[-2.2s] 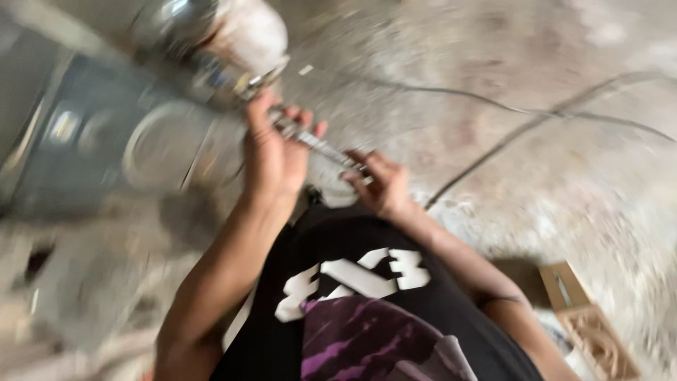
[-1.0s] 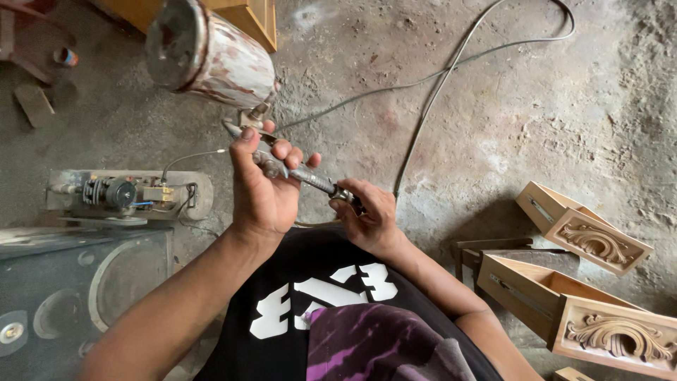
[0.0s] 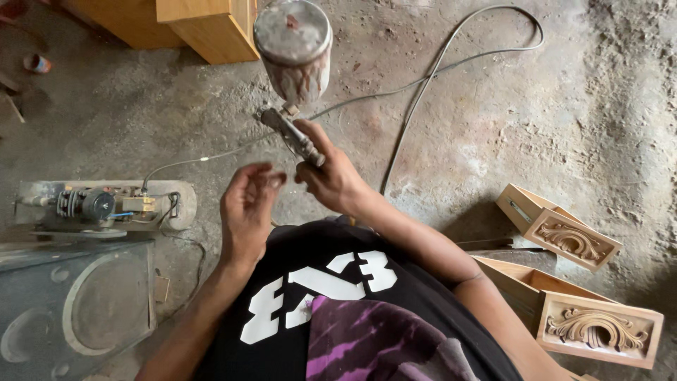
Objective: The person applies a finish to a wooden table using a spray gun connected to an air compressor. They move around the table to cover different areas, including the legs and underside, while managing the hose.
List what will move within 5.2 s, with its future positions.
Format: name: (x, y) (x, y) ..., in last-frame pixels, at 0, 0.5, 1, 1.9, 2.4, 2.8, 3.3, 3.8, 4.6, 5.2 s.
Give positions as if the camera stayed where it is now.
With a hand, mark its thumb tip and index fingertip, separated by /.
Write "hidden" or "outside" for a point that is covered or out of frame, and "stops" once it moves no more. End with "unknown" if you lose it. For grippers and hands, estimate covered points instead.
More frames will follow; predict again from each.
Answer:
metal spray gun with paint cup: (290, 108) (236, 143) (205, 157) (205, 133) (190, 101) (132, 79) (136, 65) (162, 52) outside outside
long yellowish air hose: (400, 143) (388, 139) (364, 148) (355, 150) (261, 206) (134, 173) (117, 131) (129, 113) (230, 11) outside
left hand: (279, 180)/(276, 164) (307, 211)/(313, 203) (293, 217)/(294, 201) (283, 207)/(286, 202) (255, 180)/(255, 172) (165, 164)/(159, 161) (156, 182)/(148, 186) (141, 184)/(141, 184) (284, 40)/(299, 38) outside
right hand: (301, 167)/(296, 124) (261, 198)/(248, 161) (239, 213)/(225, 193) (222, 201)/(211, 180) (183, 165)/(172, 143) (134, 105)/(145, 100) (120, 83)/(154, 84) (136, 72)/(178, 72) outside outside

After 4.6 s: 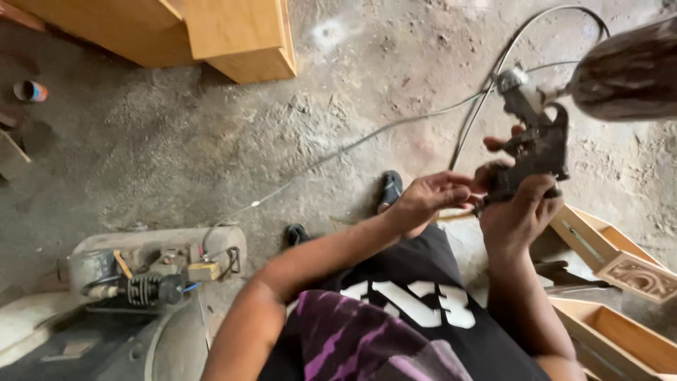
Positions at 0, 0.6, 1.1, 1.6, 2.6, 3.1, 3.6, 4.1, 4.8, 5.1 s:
metal spray gun with paint cup: (545, 106) outside outside outside outside outside outside outside outside outside
long yellowish air hose: (455, 217) (527, 96) outside outside outside outside outside (404, 7) (394, 4) outside
left hand: (460, 189)/(471, 180) (549, 46)/(555, 45) outside outside outside outside outside outside outside outside
right hand: (547, 178)/(526, 128) outside outside outside outside outside outside outside outside outside

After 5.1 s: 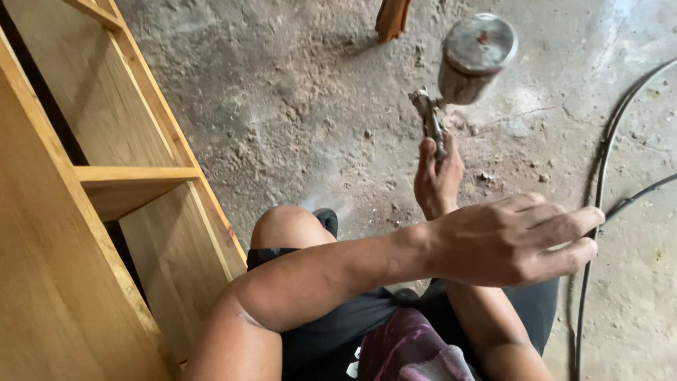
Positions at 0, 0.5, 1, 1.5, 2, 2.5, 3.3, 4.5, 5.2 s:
metal spray gun with paint cup: (439, 104) (583, 61) outside hidden hidden hidden hidden hidden outside
long yellowish air hose: (594, 201) (659, 214) (473, 273) hidden (419, 296) (332, 292) (246, 288) outside outside
left hand: (568, 252)/(586, 241) (575, 291)/(627, 292) (518, 173)/(540, 140) (475, 224)/(479, 164) (390, 307)/(382, 298) (233, 292)/(224, 289) (137, 258)/(130, 237) outside outside
right hand: (430, 138)/(432, 138) (560, 165)/(536, 138) outside/(624, 108) unknown

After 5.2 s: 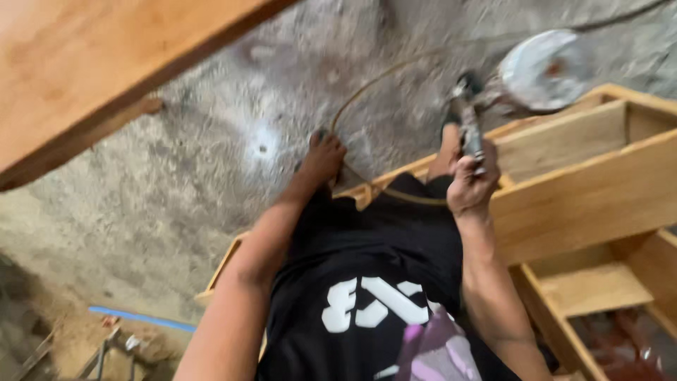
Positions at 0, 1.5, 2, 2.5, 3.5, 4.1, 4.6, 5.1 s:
metal spray gun with paint cup: (481, 104) (262, 229) (346, 158) (283, 170) (262, 187) (235, 204) (237, 213) (216, 223)
long yellowish air hose: (365, 182) (237, 237) (261, 189) (259, 203) (275, 149) (246, 166) (228, 187) (237, 181)
left hand: (341, 163)/(343, 154) (223, 277)/(226, 265) (230, 164)/(227, 152) (279, 148)/(275, 128) (271, 148)/(273, 145) (227, 157)/(232, 155) (212, 178)/(212, 177) (220, 175)/(221, 172)
right hand: (469, 161)/(462, 149) (252, 249)/(257, 234) (329, 196)/(334, 175) (287, 210)/(291, 182) (269, 219)/(276, 196) (246, 239)/(252, 209) (245, 248)/(252, 214) (229, 257)/(240, 225)

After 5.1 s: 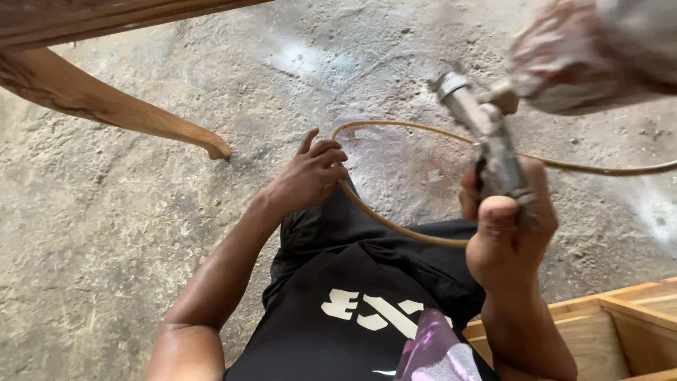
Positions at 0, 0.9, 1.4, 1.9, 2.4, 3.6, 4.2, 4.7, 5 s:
metal spray gun with paint cup: (497, 111) (599, 105) (659, 102) outside outside outside (671, 99) (555, 109) (566, 91)
long yellowish air hose: (358, 201) (370, 191) (394, 194) (443, 176) (453, 180) (460, 208) (418, 197) (389, 189) (357, 183)
left hand: (337, 183)/(343, 178) (349, 175)/(354, 174) (376, 181)/(381, 179) (418, 167)/(418, 166) (429, 175)/(431, 172) (442, 200)/(443, 196) (397, 185)/(395, 180) (366, 179)/(372, 166) (334, 168)/(337, 155)
right hand: (500, 212)/(481, 179) (581, 207)/(564, 155) (655, 206)/(625, 154) outside outside outside (649, 129)/(632, 135) (533, 141)/(517, 141) (549, 163)/(525, 144)

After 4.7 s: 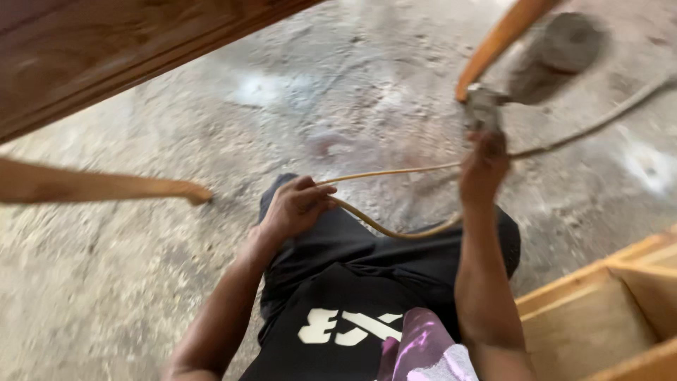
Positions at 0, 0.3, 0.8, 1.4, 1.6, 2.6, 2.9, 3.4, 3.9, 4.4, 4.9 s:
metal spray gun with paint cup: (499, 97) (479, 97) (356, 156) (362, 165) (368, 161) (333, 173) (267, 191) (347, 166) (306, 179) (365, 132) (66, 200)
long yellowish air hose: (354, 211) (319, 214) (313, 225) (324, 220) (320, 219) (313, 229) (300, 234) (304, 228) (300, 227) (295, 230) (200, 256)
left hand: (330, 206)/(332, 192) (293, 204)/(293, 190) (290, 216)/(290, 204) (303, 210)/(302, 201) (301, 209)/(299, 200) (286, 214)/(286, 205) (275, 221)/(273, 213) (277, 215)/(277, 205) (274, 215)/(273, 206) (271, 219)/(270, 213) (250, 241)/(253, 225)
right hand: (485, 133)/(473, 135) (478, 174)/(460, 151) (364, 263)/(376, 212) (371, 278)/(391, 221) (375, 274)/(389, 220) (342, 277)/(360, 224) (293, 273)/(310, 220) (346, 277)/(368, 218) (322, 305)/(350, 227) (370, 237)/(376, 177) (128, 282)/(146, 228)

